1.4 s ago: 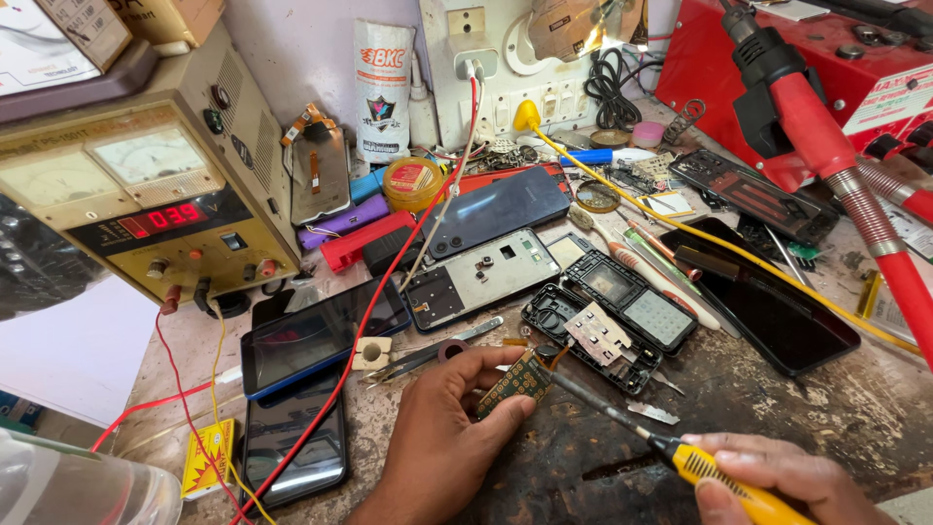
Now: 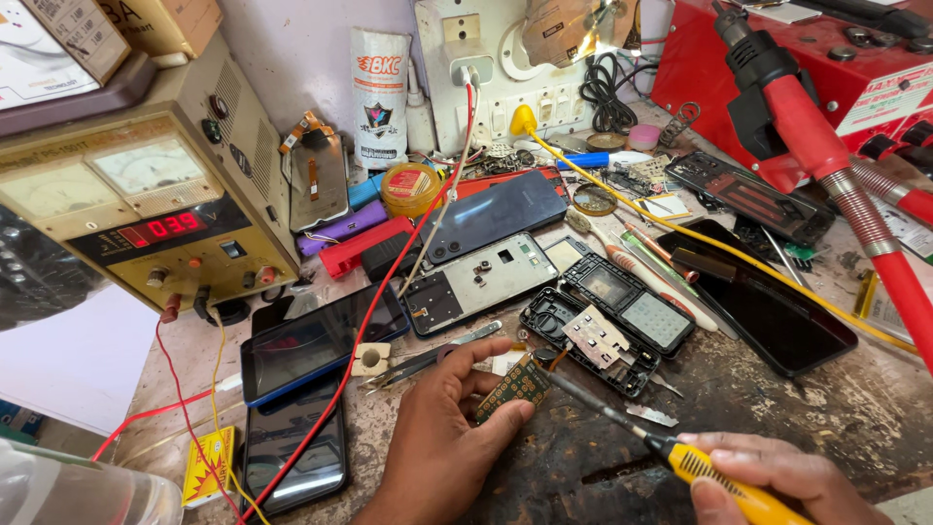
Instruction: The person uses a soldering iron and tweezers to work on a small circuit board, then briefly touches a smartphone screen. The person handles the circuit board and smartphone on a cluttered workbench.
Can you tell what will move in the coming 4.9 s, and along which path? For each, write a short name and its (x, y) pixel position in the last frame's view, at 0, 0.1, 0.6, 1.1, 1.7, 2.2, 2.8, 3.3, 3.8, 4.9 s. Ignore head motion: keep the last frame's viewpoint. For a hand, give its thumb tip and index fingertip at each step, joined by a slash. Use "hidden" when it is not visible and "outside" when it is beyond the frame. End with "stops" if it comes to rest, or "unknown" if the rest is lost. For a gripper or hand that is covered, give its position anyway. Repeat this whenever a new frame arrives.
right hand: (711, 463)/(745, 443) (686, 499)/(709, 463) (717, 488)/(727, 463) (714, 480)/(745, 453) (703, 501)/(729, 464) (705, 488)/(718, 467) (710, 479)/(737, 454) (714, 476)/(743, 456) (697, 506)/(704, 474) (712, 479)/(740, 459)

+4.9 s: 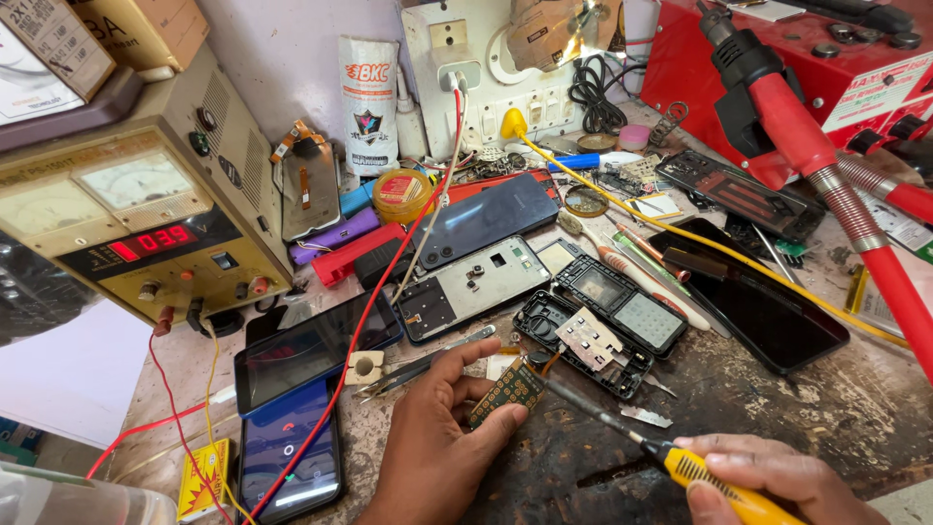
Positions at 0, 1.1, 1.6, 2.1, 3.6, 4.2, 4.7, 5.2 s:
yellow soldering iron: (681, 464) (685, 479) (705, 474) outside (657, 116) stops
small circuit board: (506, 395) (505, 393) (505, 396) (523, 406) (496, 429) (488, 447) (486, 441) (495, 455)
black smartphone with blue edge: (315, 351) (315, 351) (315, 351) (315, 351) (315, 351) (274, 374) (290, 304) (251, 323)
left hand: (521, 414)/(499, 339) (522, 414)/(498, 338) (522, 414)/(503, 343) (516, 426)/(515, 379) (484, 419)/(471, 403) (469, 430)/(459, 422) (469, 432)/(454, 434) (484, 435)/(479, 401)
right hand: (705, 476)/(732, 455) (692, 514)/(717, 474) (730, 500)/(749, 469) (904, 206)/(908, 211) (567, 198)/(605, 139) (307, 409)/(244, 339) (313, 344)/(269, 263) (274, 452)/(226, 470)

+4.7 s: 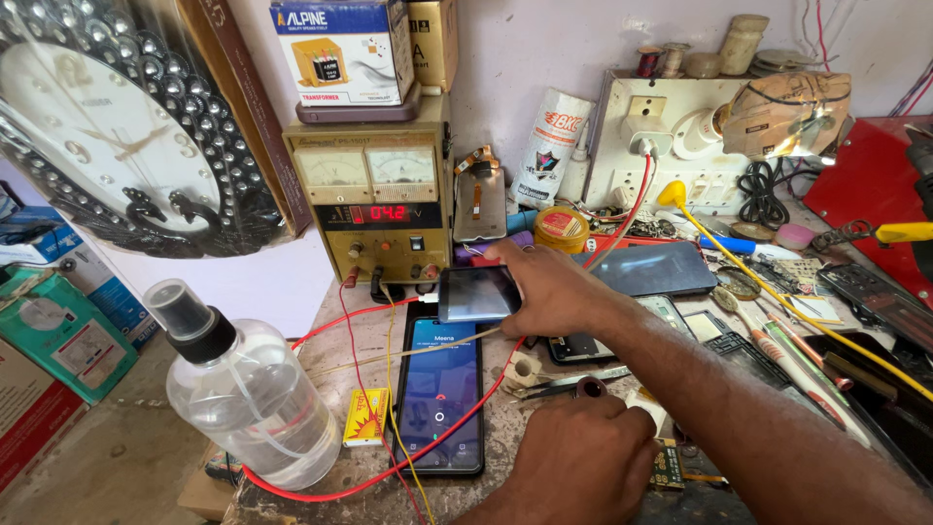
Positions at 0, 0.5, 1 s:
left hand: (649, 452)/(632, 448) (664, 459)/(659, 428) (682, 490)/(665, 440)
right hand: (504, 332)/(488, 255) (488, 406)/(448, 406) (489, 435)/(448, 433)

